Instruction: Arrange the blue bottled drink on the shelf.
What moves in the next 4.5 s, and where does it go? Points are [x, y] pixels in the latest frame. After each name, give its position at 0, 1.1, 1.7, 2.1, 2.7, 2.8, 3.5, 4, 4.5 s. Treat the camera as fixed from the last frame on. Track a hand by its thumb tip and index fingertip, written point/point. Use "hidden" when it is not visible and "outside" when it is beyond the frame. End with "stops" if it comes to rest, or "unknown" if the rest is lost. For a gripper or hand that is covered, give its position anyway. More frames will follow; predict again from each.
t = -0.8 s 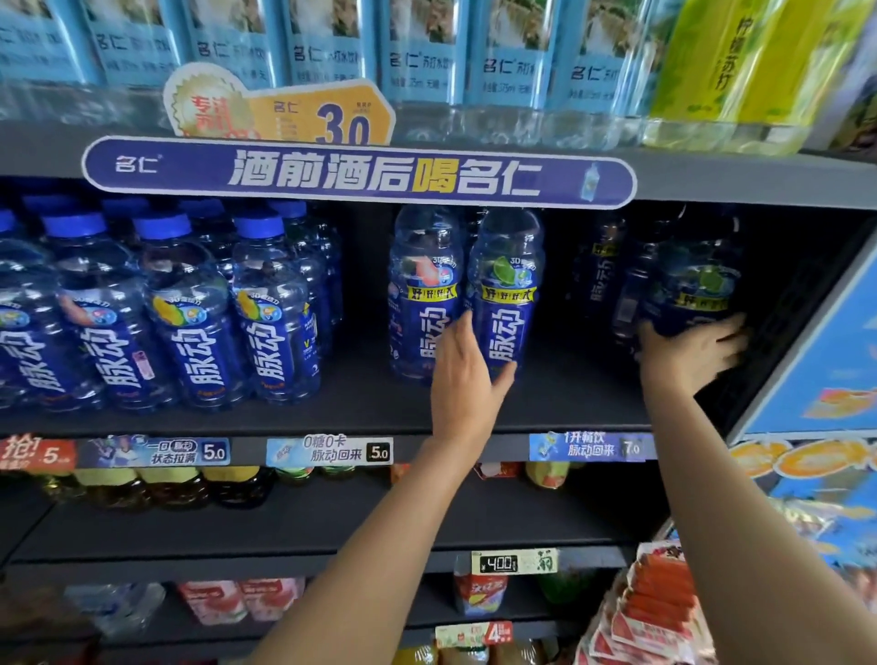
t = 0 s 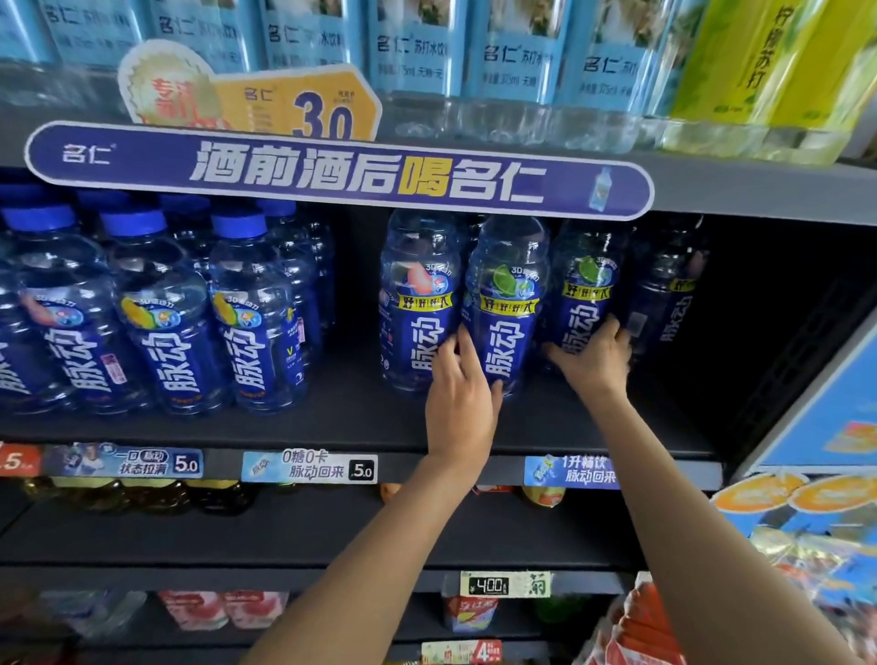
large blue drink bottle with peach label: [665, 291] [592, 305] [589, 302] [577, 327] stops
left hand: [498, 395]/[456, 341] [491, 374]/[455, 319] [485, 391]/[466, 327] [282, 389]/[271, 351] [157, 376]/[131, 347] [157, 374]/[134, 359] [11, 347]/outside [34, 370]/outside [2, 382]/outside
right hand: [541, 343]/[605, 320] [533, 346]/[620, 346] [539, 346]/[611, 351] [368, 331]/[415, 299] [237, 360]/[306, 318] [239, 359]/[308, 317] [136, 350]/[194, 299] [141, 351]/[191, 289] [121, 349]/[174, 290]

